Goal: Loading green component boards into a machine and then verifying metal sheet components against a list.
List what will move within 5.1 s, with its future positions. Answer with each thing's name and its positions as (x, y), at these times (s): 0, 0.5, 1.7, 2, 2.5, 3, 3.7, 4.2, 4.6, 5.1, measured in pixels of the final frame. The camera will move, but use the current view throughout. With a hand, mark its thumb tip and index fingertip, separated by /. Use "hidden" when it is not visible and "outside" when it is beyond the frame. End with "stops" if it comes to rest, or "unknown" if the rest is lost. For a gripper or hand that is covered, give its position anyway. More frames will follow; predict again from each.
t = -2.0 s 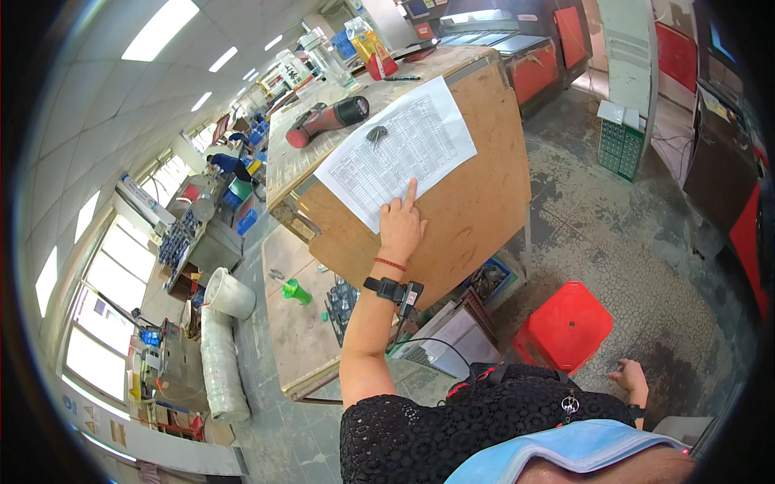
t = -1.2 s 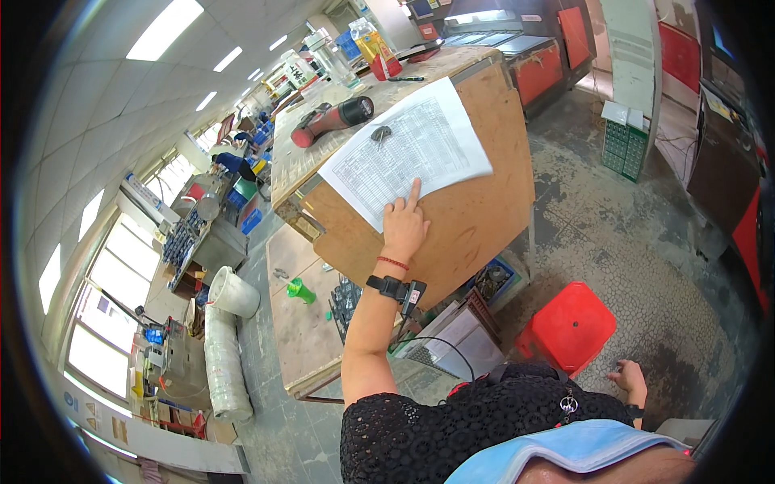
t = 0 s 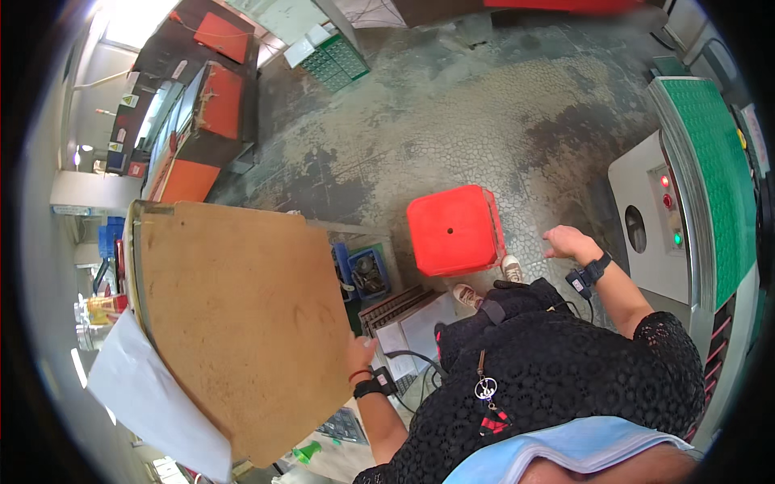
left hand: (372, 343)/(364, 344) (405, 327)/(401, 329) (427, 250)/(426, 256) (428, 243)/(431, 249) (322, 165)/(326, 172) (315, 213)/(319, 214) (272, 242)/(273, 245) (229, 257)/(234, 258) (211, 273)/(215, 270) (171, 264)/(171, 266)
right hand: (544, 257)/(545, 239) (558, 274)/(561, 254) (533, 106)/(529, 94) (491, 89)/(489, 82) (405, 60)/(406, 55) (287, 73)/(288, 70) (194, 178)/(196, 180) (174, 192)/(177, 192) (143, 215)/(145, 219) (134, 199)/(135, 202)

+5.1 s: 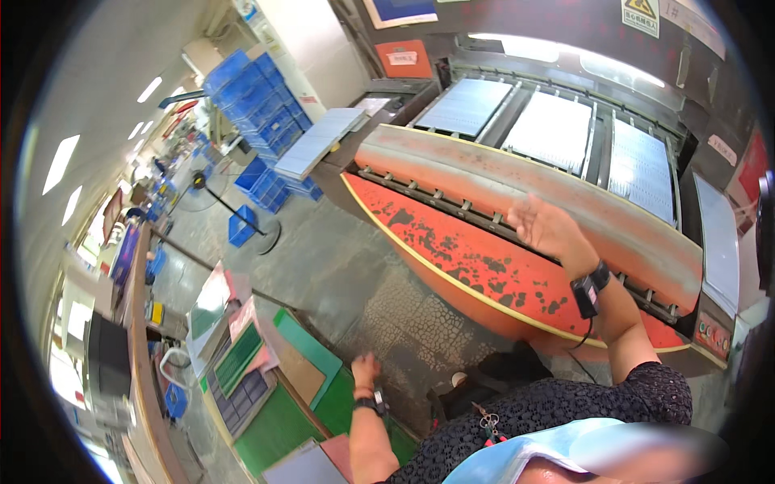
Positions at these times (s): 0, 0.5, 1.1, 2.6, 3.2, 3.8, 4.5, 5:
pale blue metal panel: (464, 106) (464, 106) (467, 107) (547, 135) (545, 125) (625, 148) (634, 164) (655, 179)
pale blue metal panel: (551, 131) (551, 131) (551, 131) (562, 139) (558, 125) (634, 150) (642, 170) (658, 183)
pale blue metal panel: (642, 169) (642, 169) (642, 169) (642, 169) (642, 169) (642, 169) (639, 176) (655, 188)
left hand: (374, 361)/(369, 363) (401, 214)/(395, 199) (411, 218)/(403, 202) (406, 219)/(399, 204) (408, 218)/(400, 203) (413, 242)/(402, 226) (433, 250)/(417, 237) (438, 250)/(420, 238)
right hand: (526, 198)/(514, 208) (490, 109)/(485, 127) (478, 124)/(487, 129) (581, 173)/(586, 180) (591, 136)/(589, 140) (671, 170)/(667, 172) (671, 205)/(672, 209) (700, 222)/(696, 226)

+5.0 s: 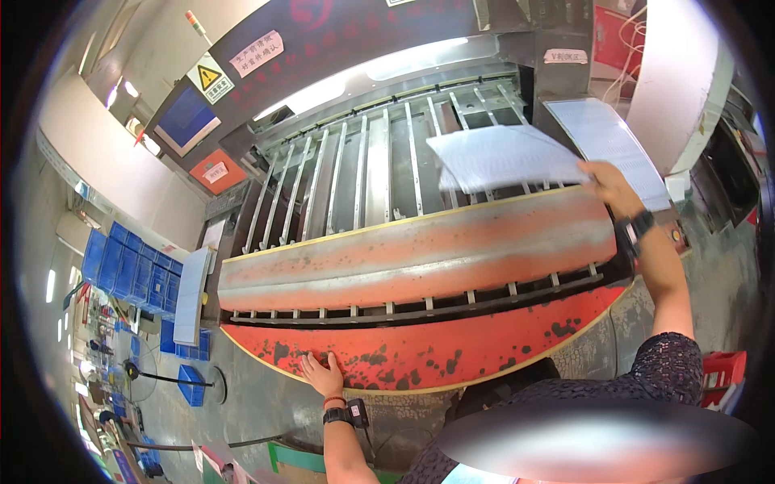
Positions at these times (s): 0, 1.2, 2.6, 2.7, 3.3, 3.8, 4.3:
pale blue metal panel: (503, 155) (504, 219) (636, 178) (639, 181) (608, 144) (603, 147) hidden
pale blue metal panel: (509, 155) (520, 217) (636, 178) (639, 181) (608, 146) (603, 147) hidden
pale blue metal panel: (509, 160) (531, 210) (629, 176) (632, 179) (608, 148) (603, 147) hidden
left hand: (329, 355)/(309, 352) (450, 240)/(448, 228) (583, 228)/(581, 221) (583, 227)/(582, 219) (395, 352)/(402, 350) (365, 416)/(373, 415) (298, 451)/(303, 450)
right hand: (581, 164)/(578, 169) (578, 322)/(579, 305) (635, 288)/(634, 265) (640, 279)/(639, 258) (620, 193)/(622, 176) (651, 193)/(642, 178) (529, 229)/(523, 225)

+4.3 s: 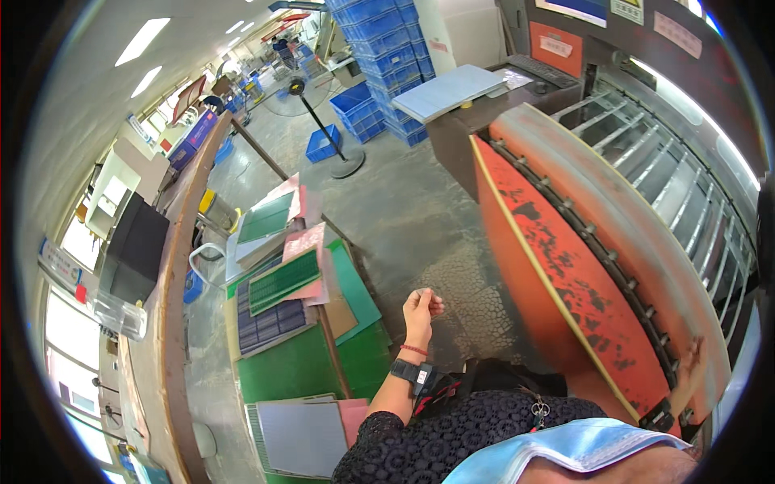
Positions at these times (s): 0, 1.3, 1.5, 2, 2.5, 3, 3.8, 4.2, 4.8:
left hand: (427, 290)/(432, 294) (380, 144)/(384, 148) (381, 128)/(384, 131) (391, 113)/(390, 107) (397, 120)/(400, 110) (397, 121)/(400, 111) (392, 116)/(392, 108) stops
right hand: (704, 344)/(702, 337) (525, 140)/(520, 142) (530, 148)/(525, 149) (476, 134)/(472, 138) (441, 128)/(446, 134) (435, 128)/(442, 133) (455, 131)/(458, 133) (451, 128)/(450, 132) (440, 125)/(439, 131)

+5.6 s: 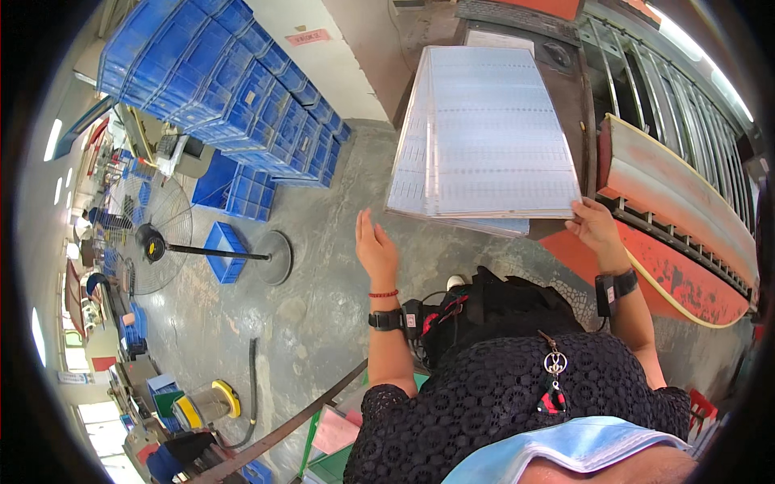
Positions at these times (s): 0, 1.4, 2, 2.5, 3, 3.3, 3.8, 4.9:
bunch of slotted metal panels: (490, 136) (485, 136) (484, 137) (483, 137) (484, 135) (488, 134) (492, 134) (528, 172)
slotted pale blue metal panel: (498, 133) (488, 135) (486, 136) (485, 136) (487, 135) (490, 133) (494, 134) (537, 170)
left hand: (378, 225)/(370, 209) (396, 220)/(389, 197) stops
right hand: (573, 203)/(565, 200) (544, 212)/(532, 210) (541, 215)/(531, 209) (538, 218)/(530, 209) (538, 217)/(531, 207) (543, 212)/(537, 205) (545, 211)/(538, 204) (603, 238)/(592, 228)

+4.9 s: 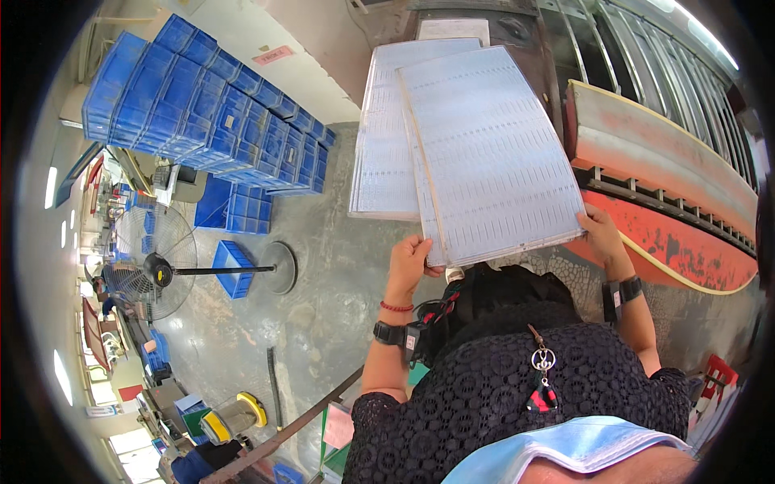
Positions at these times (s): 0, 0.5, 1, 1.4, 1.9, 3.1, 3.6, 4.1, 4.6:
bunch of slotted metal panels: (484, 157) (492, 163) (494, 165) (501, 167) (495, 165) (486, 162) (463, 156) (524, 154) (688, 102)
slotted pale blue metal panel: (494, 154) (496, 157) (496, 157) (506, 154) (521, 147) hidden (720, 193) (735, 199) (735, 199)
left hand: (428, 240)/(435, 247) (450, 250)/(454, 267) (466, 257)/(474, 260) (456, 258)/(462, 264) (457, 252)/(462, 256) (455, 229)/(455, 218) (428, 235)/(425, 228) (478, 261)/(460, 239) (646, 90)/(618, 66)
right hand: (579, 214)/(568, 204) (587, 201)/(581, 199) (590, 193)/(582, 189) (602, 182)/(594, 180) (614, 178)/(602, 160) unknown

